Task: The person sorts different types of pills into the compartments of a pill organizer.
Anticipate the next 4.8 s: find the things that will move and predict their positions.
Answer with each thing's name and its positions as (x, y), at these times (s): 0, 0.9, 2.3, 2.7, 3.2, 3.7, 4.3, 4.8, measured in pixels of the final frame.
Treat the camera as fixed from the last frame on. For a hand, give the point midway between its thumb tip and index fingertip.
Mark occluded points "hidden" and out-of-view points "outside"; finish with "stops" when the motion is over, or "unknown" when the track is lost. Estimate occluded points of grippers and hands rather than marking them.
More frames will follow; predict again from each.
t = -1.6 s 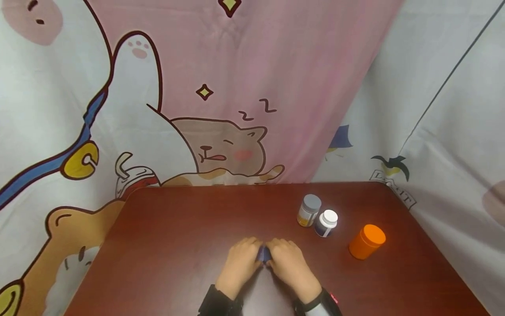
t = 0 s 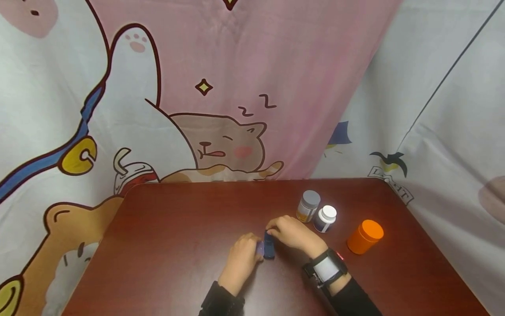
orange pill bottle: (363, 239) (363, 239) (361, 240) (360, 242) (328, 254) (272, 277) (264, 280) (266, 281)
orange bottle cap: (372, 230) (372, 230) (371, 229) (369, 232) (335, 246) (277, 268) (267, 276) (268, 274)
left hand: (260, 253) (260, 254) (259, 251) (255, 250) (261, 272) (266, 278) (272, 281) (272, 284)
right hand: (267, 234) (268, 231) (367, 232) (364, 235) (330, 250) (272, 273) (260, 281) (259, 278)

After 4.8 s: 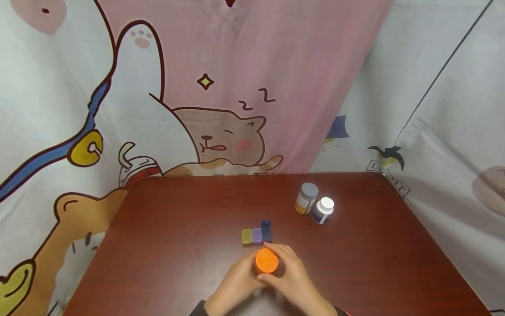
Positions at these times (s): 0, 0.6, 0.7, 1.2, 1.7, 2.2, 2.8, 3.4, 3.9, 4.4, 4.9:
right hand: (258, 264) (260, 265) (259, 266) (261, 270) (268, 264) (262, 275) (265, 266) (265, 265) (271, 269) (261, 266) (261, 268)

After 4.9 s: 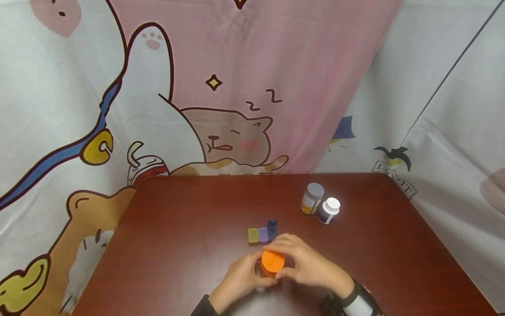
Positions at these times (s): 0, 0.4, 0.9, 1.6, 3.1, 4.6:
orange pill bottle: (271, 269) (270, 269) (269, 269) (269, 269) (272, 266) (286, 243)
orange bottle cap: (273, 261) (273, 261) (272, 261) (272, 262) (340, 258) (341, 256)
left hand: (274, 272) (273, 273) (274, 272) (274, 275) (275, 273) (260, 239)
right hand: (268, 266) (264, 268) (263, 269) (269, 266) (343, 266) (279, 248)

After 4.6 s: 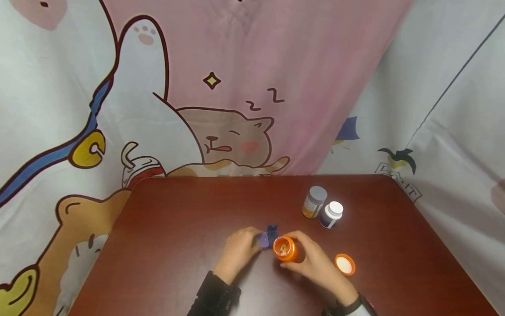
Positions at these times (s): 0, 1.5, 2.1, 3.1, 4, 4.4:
orange pill bottle: (288, 250) (284, 236) (285, 236) (278, 273) (274, 275) (273, 275)
left hand: (260, 244) (260, 246) (260, 246) (259, 246) (258, 244) (259, 273)
right hand: (281, 256) (283, 237) (285, 238) (272, 279) (268, 279) (288, 282)

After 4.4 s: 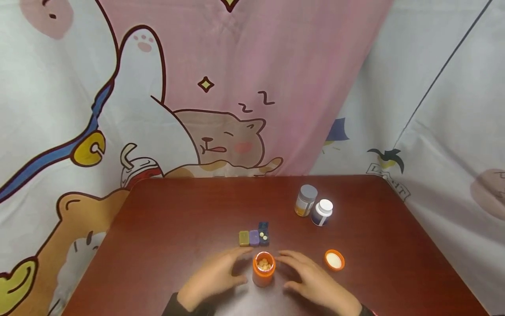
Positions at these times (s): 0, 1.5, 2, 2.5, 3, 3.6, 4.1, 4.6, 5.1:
orange bottle cap: (335, 260) (328, 259) (298, 252) (265, 254) (264, 259) stops
left hand: (250, 266) (265, 273) stops
right hand: (278, 275) (326, 259) (294, 254) (264, 263) (260, 265) (261, 264) (260, 263) (252, 262) (254, 263)

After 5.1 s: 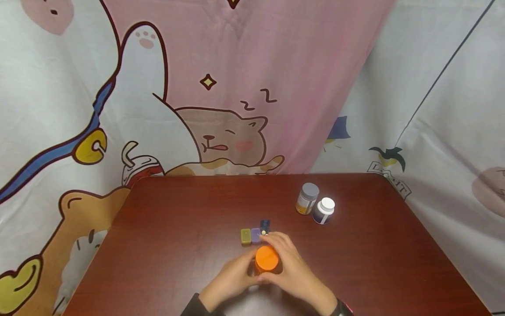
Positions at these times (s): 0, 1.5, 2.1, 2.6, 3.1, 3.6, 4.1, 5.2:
orange pill bottle: (266, 266) (266, 267) (264, 266) (265, 267) (265, 267) (264, 265) (263, 263) (339, 229)
orange bottle cap: (267, 257) (267, 258) (265, 259) (266, 257) (266, 257) (265, 256) (264, 255) (347, 217)
left hand: (267, 268) (268, 269) (266, 269) (267, 269) (267, 269) (267, 269) (265, 268) (261, 258)
right hand: (256, 262) (259, 263) (252, 263) (263, 261) (264, 261) (259, 260) (257, 261) (346, 218)

